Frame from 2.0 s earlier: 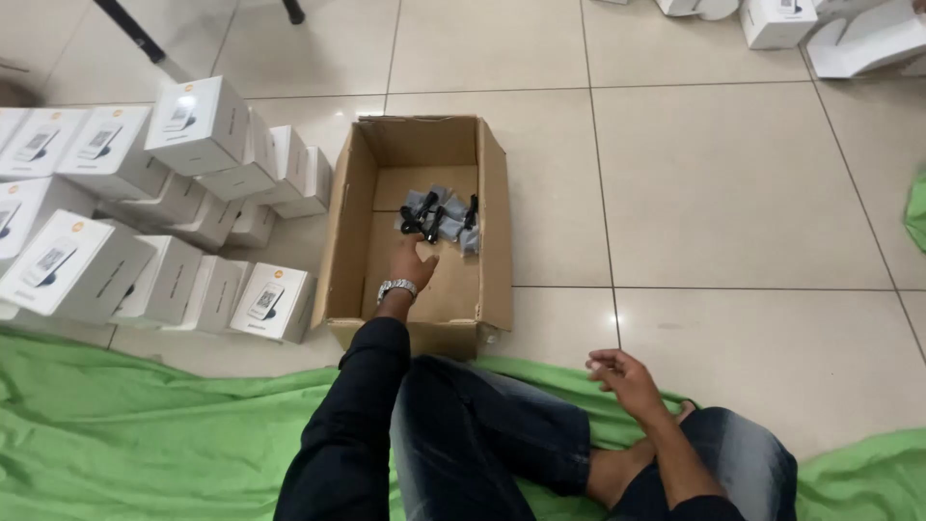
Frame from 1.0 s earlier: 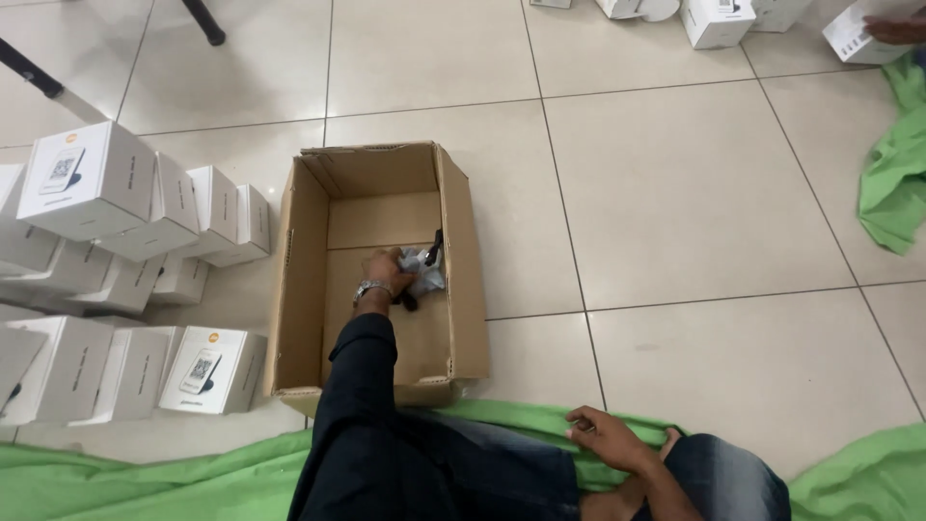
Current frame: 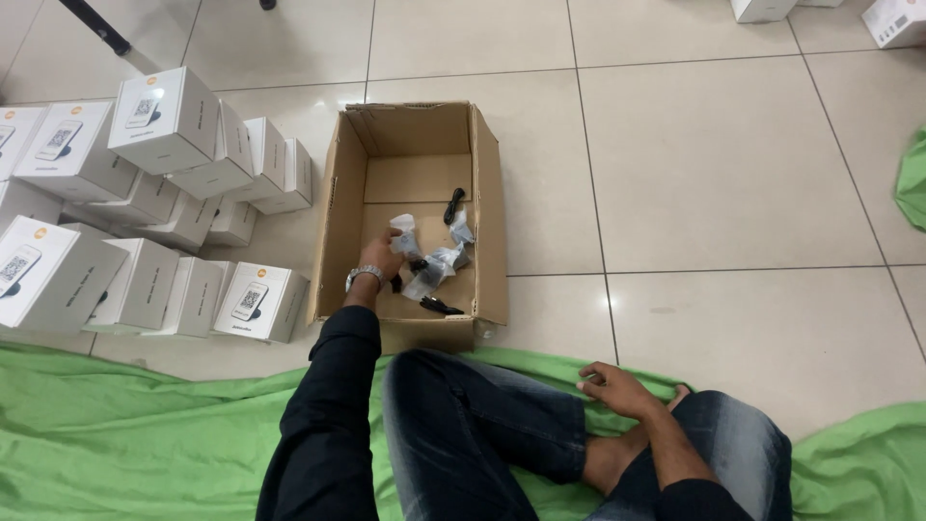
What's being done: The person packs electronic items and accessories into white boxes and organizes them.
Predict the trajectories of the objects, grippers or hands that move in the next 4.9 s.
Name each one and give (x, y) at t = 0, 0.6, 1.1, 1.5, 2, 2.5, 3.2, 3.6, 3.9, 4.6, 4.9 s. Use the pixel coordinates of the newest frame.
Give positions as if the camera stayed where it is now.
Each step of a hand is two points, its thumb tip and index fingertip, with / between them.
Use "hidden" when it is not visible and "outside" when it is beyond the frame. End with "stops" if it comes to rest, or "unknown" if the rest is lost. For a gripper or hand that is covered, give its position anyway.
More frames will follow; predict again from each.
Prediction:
wrapped charger with black cable: (422, 288) (432, 276) (403, 265) (379, 285) (395, 298) (392, 306) hidden hidden hidden hidden (407, 316)
wrapped charger with black cable: (396, 263) (387, 245) (387, 245) (387, 245) (387, 245) (387, 245) (379, 238) stops
left hand: (408, 254)/(397, 231) (437, 284)/(444, 254) (406, 243)/(400, 232) (383, 273)/(375, 263) (405, 286)/(403, 267) (399, 296)/(398, 260) (403, 288)/(404, 258) (407, 293)/(415, 268) (405, 289)/(407, 257) (422, 302)/(431, 281) (423, 298)/(430, 276)

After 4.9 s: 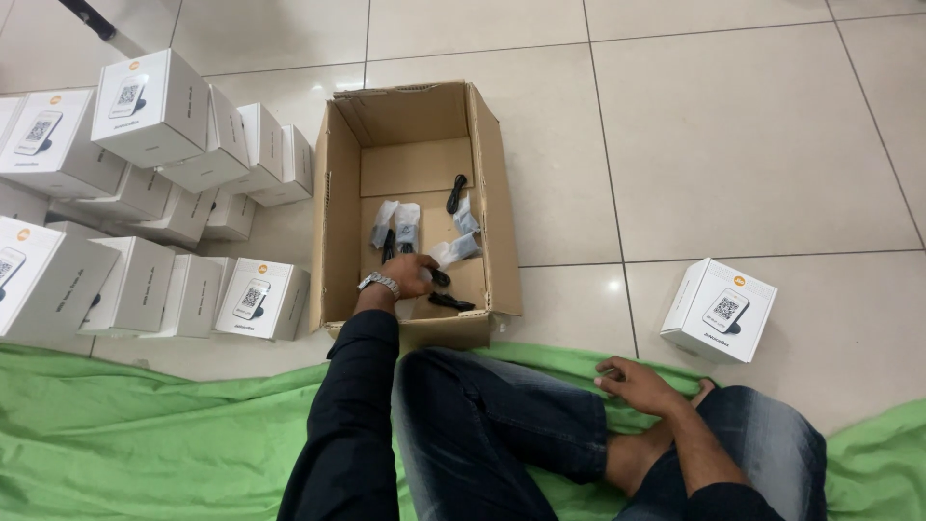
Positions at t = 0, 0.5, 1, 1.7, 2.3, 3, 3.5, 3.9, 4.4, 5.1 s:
wrapped charger with black cable: (409, 308) (409, 308) (422, 312) (432, 287) (424, 276) (395, 264) (373, 268) (402, 313) (409, 301) (409, 301)
left hand: (429, 290)/(435, 267) (433, 294)/(437, 290) (430, 315)/(443, 310) (434, 286)/(450, 272) (424, 261)/(430, 264) (410, 250)/(407, 230) (389, 252)/(390, 226) (411, 314)/(421, 294) (431, 296)/(432, 240) (463, 299)/(465, 291)

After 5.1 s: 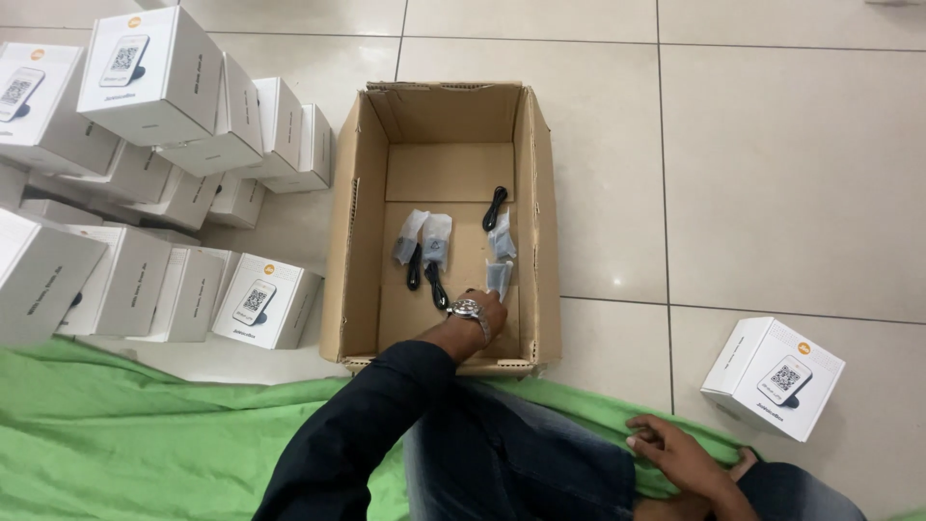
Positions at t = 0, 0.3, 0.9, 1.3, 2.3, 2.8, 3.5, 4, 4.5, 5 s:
white product box: (774, 378) (774, 378) (774, 378) (774, 378) (750, 369) (618, 396) (628, 386) (630, 386) (613, 358) (610, 356)
white cardboard insert: hidden hidden hidden hidden hidden hidden hidden (621, 370) (665, 347) (706, 386)
wrapped charger with black cable: (498, 279) (500, 292) (499, 310) stops
wrapped charger with black cable: (435, 246) (435, 246) (435, 239) (439, 243) (454, 278) stops
left hand: (492, 327)/(493, 317) (499, 332)/(496, 330) (438, 299)/(430, 263) (431, 288)/(427, 249) (525, 401)/(522, 357) (603, 389)/(570, 359) (598, 391)/(578, 351) (585, 386)/(578, 357) (579, 377)/(575, 357) (577, 373)/(573, 357)
right hand: (631, 441)/(628, 428) (628, 435)/(625, 422) (627, 432)/(625, 419) (626, 432)/(625, 418) (698, 395)/(786, 372) (658, 454)/(680, 392) (695, 447)/(682, 433) (688, 385)/(702, 343) (697, 412)/(724, 372) (700, 416)/(720, 402)

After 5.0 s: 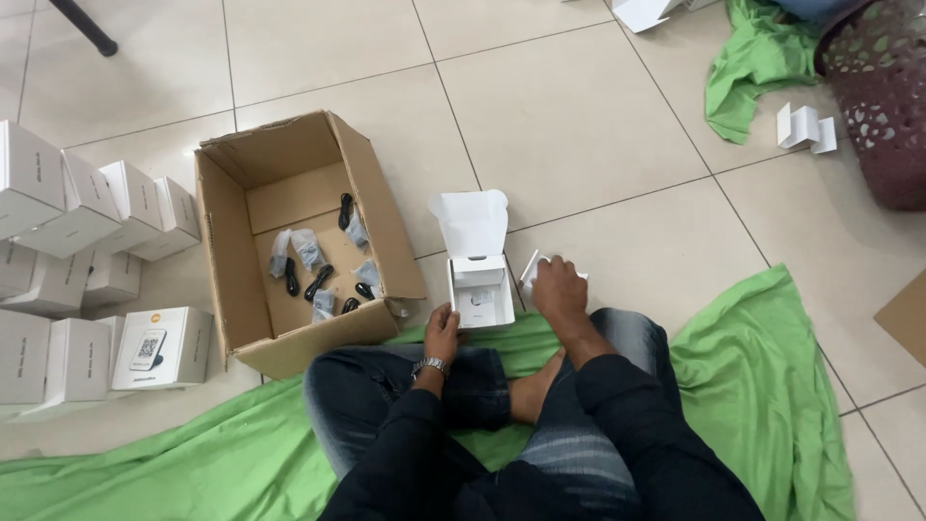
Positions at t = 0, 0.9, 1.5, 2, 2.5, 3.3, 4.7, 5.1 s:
white product box: (480, 291) (468, 287) (473, 280) (476, 277) stops
wrapped charger with black cable: (366, 276) (366, 276) (366, 276) (366, 276) (366, 276) (365, 274) (469, 312) (478, 312)
left hand: (456, 312)/(453, 303) (469, 331)/(439, 293) (467, 315)/(454, 296) (466, 314)/(450, 294) (347, 283)/(363, 254) (361, 285)/(358, 258) (474, 327)/(450, 310) (478, 327)/(471, 313)
right hand: (530, 290)/(540, 274) (490, 301)/(484, 292) (486, 290)/(481, 282) (493, 288)/(484, 283) (496, 306)/(491, 291) (502, 307)/(500, 304) (469, 323)/(469, 292) (491, 302)/(489, 294)

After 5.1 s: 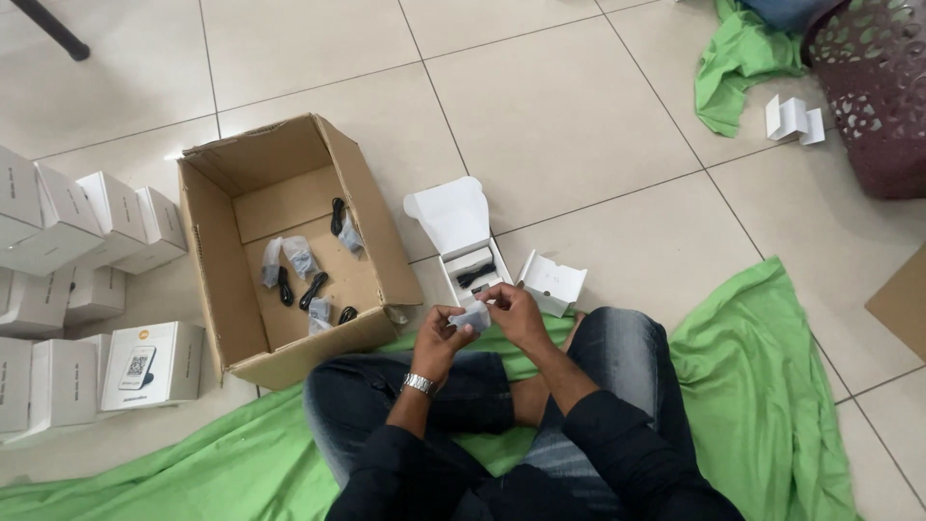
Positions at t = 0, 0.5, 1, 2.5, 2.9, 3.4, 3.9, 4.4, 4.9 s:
white cardboard insert: (553, 282) (553, 282) (553, 282) (548, 279) (535, 288) (497, 280) (467, 262) stops
wrapped charger with black cable: (472, 314) (477, 303) (465, 277) (473, 268) (475, 274) hidden hidden hidden hidden
left hand: (473, 329)/(465, 315) (467, 311)/(464, 308) (462, 292)/(458, 275) (464, 286)/(453, 266) (480, 308)/(481, 260) (486, 304)/(495, 246) (450, 290)/(433, 243) (458, 294)/(445, 251) (458, 299)/(447, 250)
right hand: (485, 303)/(483, 295) (473, 323)/(477, 290) (482, 285)/(464, 268) (567, 301)/(573, 271) (543, 311)/(541, 260) (520, 304)/(493, 256) (499, 280)/(476, 232) (503, 287)/(483, 249) (494, 274)/(476, 249)

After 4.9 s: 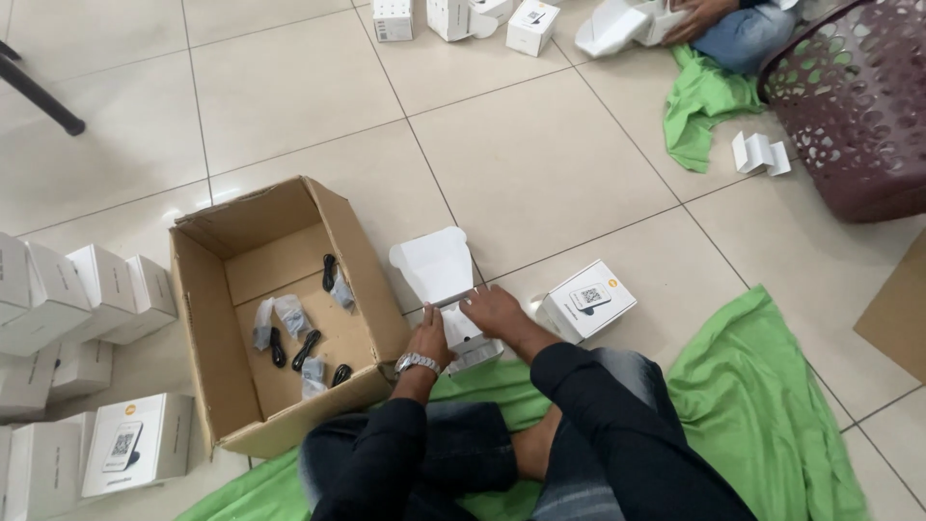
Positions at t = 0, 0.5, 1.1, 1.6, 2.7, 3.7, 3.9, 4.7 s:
white product box: (463, 333) (461, 325) (465, 336) (464, 353) stops
left hand: (452, 356)/(438, 307) (439, 330)/(405, 298) (426, 277)/(423, 276) (453, 352)/(440, 314) (429, 331)/(419, 306) (450, 377)/(441, 382) (445, 372)/(445, 373) (450, 344)/(434, 330)
right hand: (486, 330)/(467, 305) (485, 318)/(464, 290) (475, 263)/(476, 263) (485, 345)/(477, 306) (477, 330)/(477, 295) (486, 364)/(491, 365) (486, 364)/(486, 363) (494, 339)/(493, 311)

